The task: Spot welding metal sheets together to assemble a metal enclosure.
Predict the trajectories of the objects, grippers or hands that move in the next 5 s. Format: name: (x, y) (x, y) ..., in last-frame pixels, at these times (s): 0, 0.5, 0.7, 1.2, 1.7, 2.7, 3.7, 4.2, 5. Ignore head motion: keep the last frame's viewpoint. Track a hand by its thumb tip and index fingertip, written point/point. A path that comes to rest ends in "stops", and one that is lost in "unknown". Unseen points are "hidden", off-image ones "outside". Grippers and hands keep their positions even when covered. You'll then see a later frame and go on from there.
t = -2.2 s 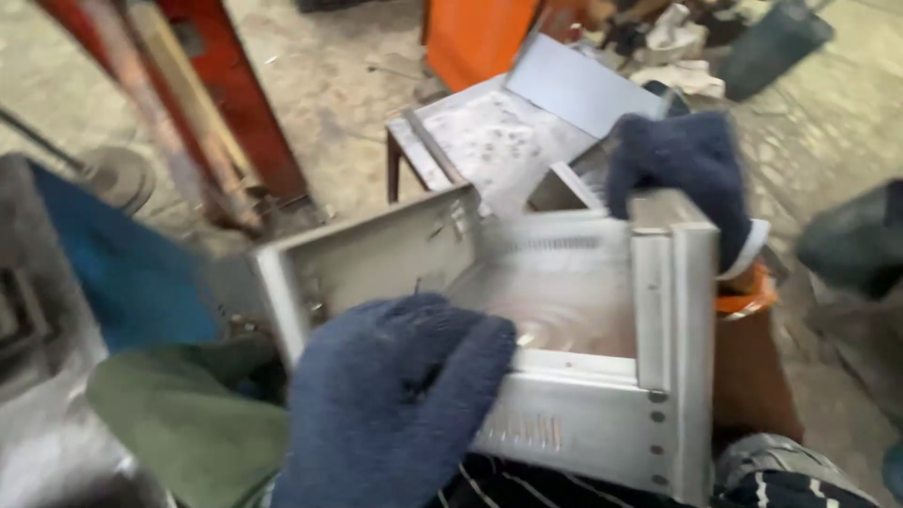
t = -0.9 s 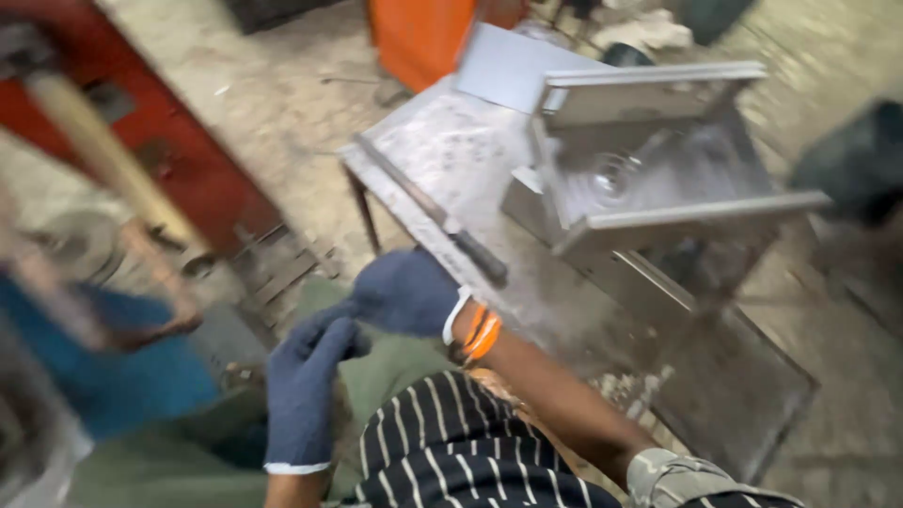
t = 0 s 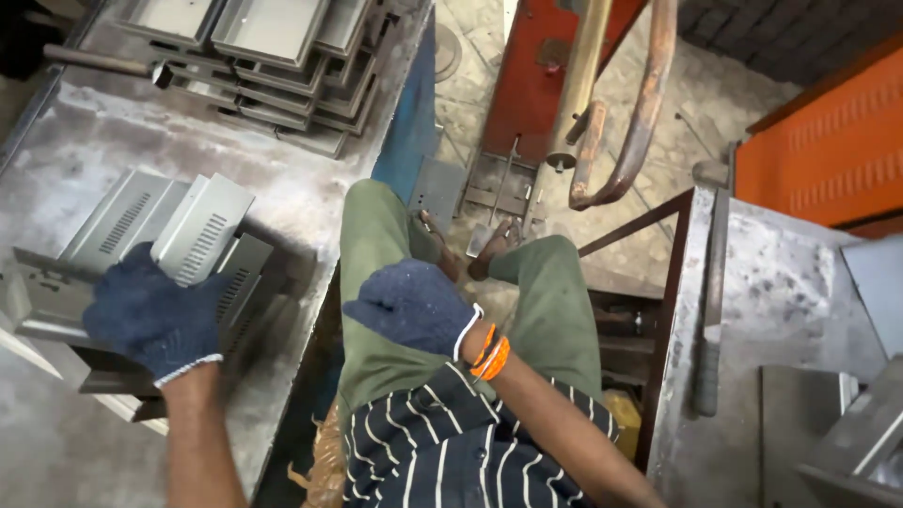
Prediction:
vented U-shaped metal panel with embossed rings: (141, 261) (141, 249) (213, 223) (566, 104) (865, 207) (658, 154) (676, 187) (664, 135) (671, 152)
shallow rectangular metal tray panel: outside outside outside outside outside outside outside outside (387, 97)
left hand: (226, 273)/(153, 260) (239, 320)/(208, 252) (273, 298)/(245, 233) (493, 231)/(515, 212) (728, 310)/(724, 289) (561, 237)/(570, 235) outside unknown
right hand: (349, 313)/(373, 311) (262, 257)/(207, 216) (302, 284)/(273, 231) (551, 226)/(629, 177) (732, 316)/(700, 273) (584, 300)/(586, 273) (580, 269)/(582, 258) (596, 262)/(594, 248) (604, 272)/(611, 253)

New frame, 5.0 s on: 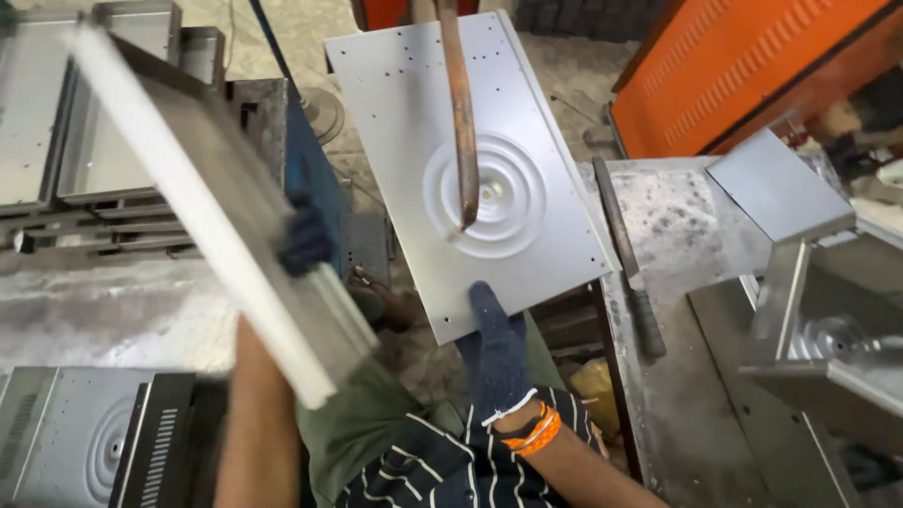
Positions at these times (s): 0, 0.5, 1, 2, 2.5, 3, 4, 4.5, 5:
vented U-shaped metal panel with embossed rings: (473, 172) (467, 167) (466, 166) (464, 172) (461, 179) (464, 175) (457, 170) (461, 176) (479, 154)
shallow rectangular metal tray panel: (219, 212) (305, 207) (352, 249) (347, 268) (353, 237) (359, 223) (354, 216) (360, 220) (390, 188)
left hand: (207, 262)/(191, 263) (321, 255)/(322, 255) (362, 258)/(380, 261) (335, 249)/(374, 241) (331, 217)/(380, 220) (336, 203)/(380, 192) (423, 270)/(363, 219) (410, 266)/(366, 207) (414, 226)/(379, 163)
right hand: (474, 293)/(479, 269) (477, 291)/(474, 274) (472, 312)/(480, 283) (487, 293)/(480, 274) (492, 295)/(484, 282) (491, 296)/(495, 273) (493, 297)/(505, 267) (592, 263)/(573, 245) (615, 180)/(571, 171)

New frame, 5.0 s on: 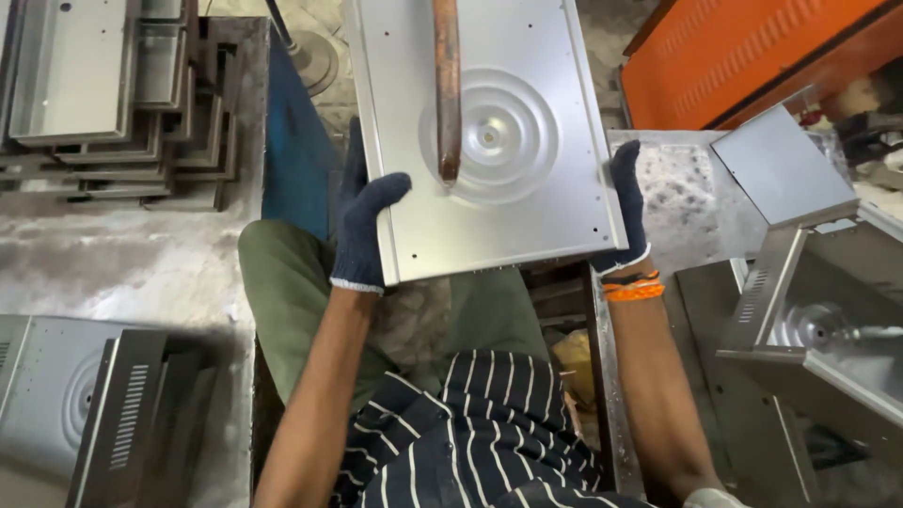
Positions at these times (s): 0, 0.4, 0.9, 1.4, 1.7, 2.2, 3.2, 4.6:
vented U-shaped metal panel with embossed rings: (480, 110) (528, 62) (540, 65) (527, 55) (523, 77) (488, 106) (387, 129) (556, 117)
shallow rectangular metal tray panel: (367, 134) (421, 88) (435, 87) (421, 76) (422, 87) (380, 147) (386, 242) (559, 230)
left hand: (402, 184)/(368, 112) (440, 126)/(410, 57) (454, 121)/(419, 57) (445, 115)/(410, 50) (442, 124)/(407, 64) (433, 200)/(396, 139) (201, 190)/(180, 164) (417, 179)/(404, 139)
right hand: (625, 150)/(578, 137) (653, 108)/(626, 99) (652, 112)/(631, 107) (652, 119)/(635, 112) (648, 113)/(633, 110) (639, 106)/(604, 110) (533, 190)/(501, 158) (709, 170)/(693, 163)

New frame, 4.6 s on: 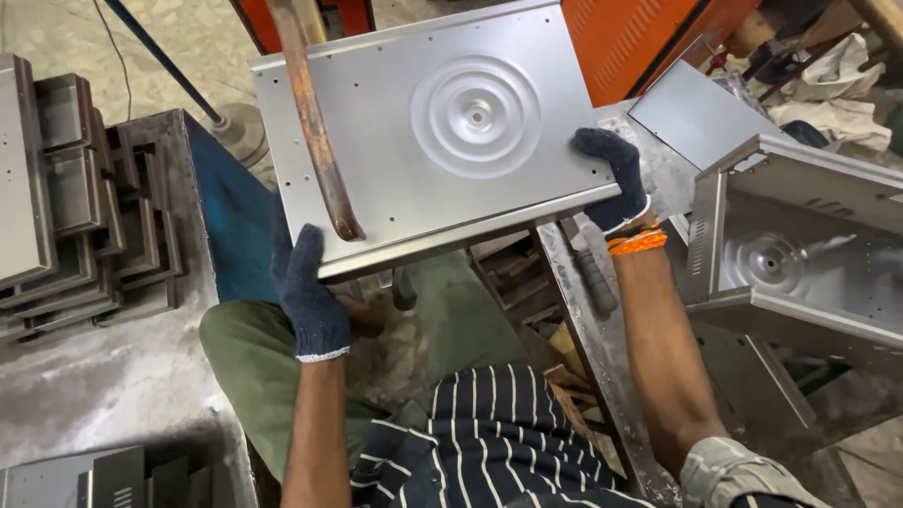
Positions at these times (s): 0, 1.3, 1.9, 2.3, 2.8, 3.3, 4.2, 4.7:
vented U-shaped metal panel with embossed rings: (435, 134) (424, 135) (428, 129) (437, 131) (444, 130) (445, 126) (455, 116) (451, 120)
shallow rectangular metal tray panel: (473, 237) (455, 237) (460, 238) (473, 237) (479, 231) (484, 229) (496, 217) (485, 221)
left hand: (311, 233)/(292, 198) (300, 229)/(276, 184) (283, 225)/(274, 195) (299, 216)/(280, 186) (307, 221)/(280, 188) (309, 226)/(282, 191) (393, 263)/(281, 195) (395, 259)/(289, 189)
right hand: (600, 139)/(584, 137) (571, 161)/(563, 144) (593, 136)/(588, 129) (576, 172)/(594, 145) (580, 167)/(603, 137) (587, 154)/(604, 127) (618, 125)/(612, 110) (588, 149)/(603, 116)

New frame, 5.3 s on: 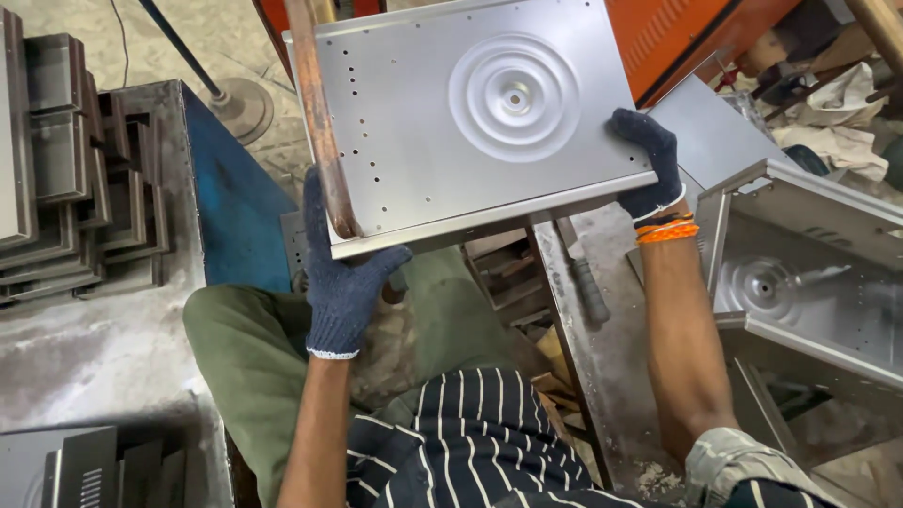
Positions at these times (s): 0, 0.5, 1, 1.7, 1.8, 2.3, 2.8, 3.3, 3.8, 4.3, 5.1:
vented U-shaped metal panel with embossed rings: (470, 116) (478, 110) (479, 112) (479, 104) (467, 107) (425, 118) (384, 133) (378, 138) (340, 134) (321, 142) (283, 151)
shallow rectangular metal tray panel: (497, 220) (506, 215) (509, 213) (507, 206) (495, 210) (458, 227) (414, 241) (408, 248) (368, 247) (349, 257) (317, 265)
left hand: (410, 253)/(315, 178) (413, 249)/(351, 202) (420, 247)/(344, 192) (415, 241)/(328, 188) (405, 244)/(309, 174) (360, 264)/(278, 193) (319, 272)/(232, 205) (305, 282)/(233, 222) (271, 285)/(201, 226) (251, 295)/(195, 258) (220, 303)/(166, 280)
right hand: (608, 151)/(612, 124) (631, 127)/(624, 111) (646, 114)/(630, 107) (626, 122)/(621, 105) (627, 118)/(618, 105) (589, 127)/(580, 120) (558, 155)/(550, 137) (548, 150)/(534, 139) (512, 151)/(492, 138) (483, 156)/(456, 137) (456, 161)/(430, 138)

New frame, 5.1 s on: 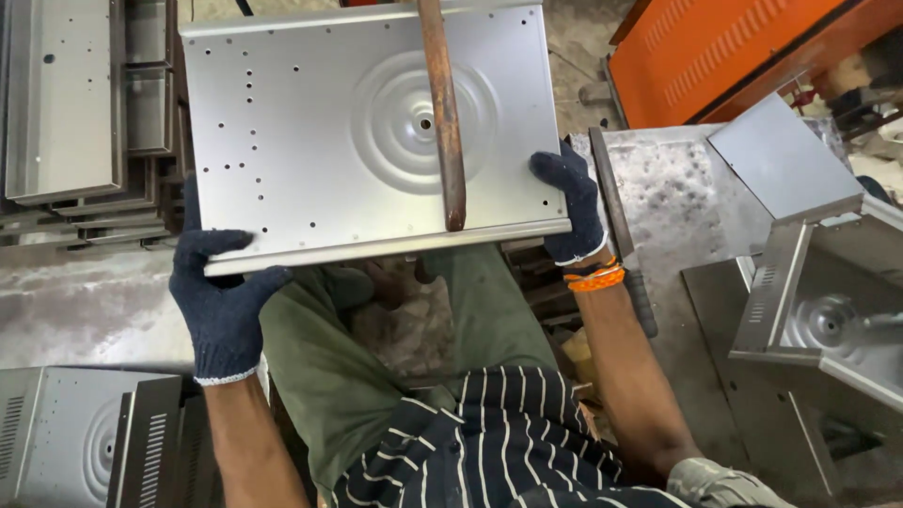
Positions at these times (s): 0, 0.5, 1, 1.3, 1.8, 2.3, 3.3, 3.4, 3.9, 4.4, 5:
vented U-shaped metal panel with embossed rings: (374, 134) (380, 138) (374, 132) (374, 138) (377, 147) (331, 134) (365, 150) (410, 144) (508, 158) (477, 178) (489, 176)
shallow rectangular metal tray panel: (391, 251) (391, 253) (382, 251) (381, 254) (389, 262) (339, 255) (366, 260) (406, 259) (479, 259) (494, 233) (477, 245)
left hand: (291, 277)/(245, 249) (290, 271)/(247, 244) (260, 255)/(237, 241) (260, 256)/(237, 247) (260, 262)/(240, 251) (217, 250)/(199, 245) (232, 247)/(214, 225) (238, 249)/(230, 208) (376, 209)/(389, 193) (393, 166)/(385, 154) (398, 153)/(406, 149)
right hand: (543, 163)/(516, 136) (547, 166)/(521, 147) (550, 175)/(534, 151) (544, 175)/(527, 150) (557, 192)/(543, 175) (500, 175)/(474, 142) (524, 180)/(496, 152) (572, 189)/(551, 170) (586, 219)/(568, 211) (579, 158)/(601, 120) (448, 145)/(485, 161)

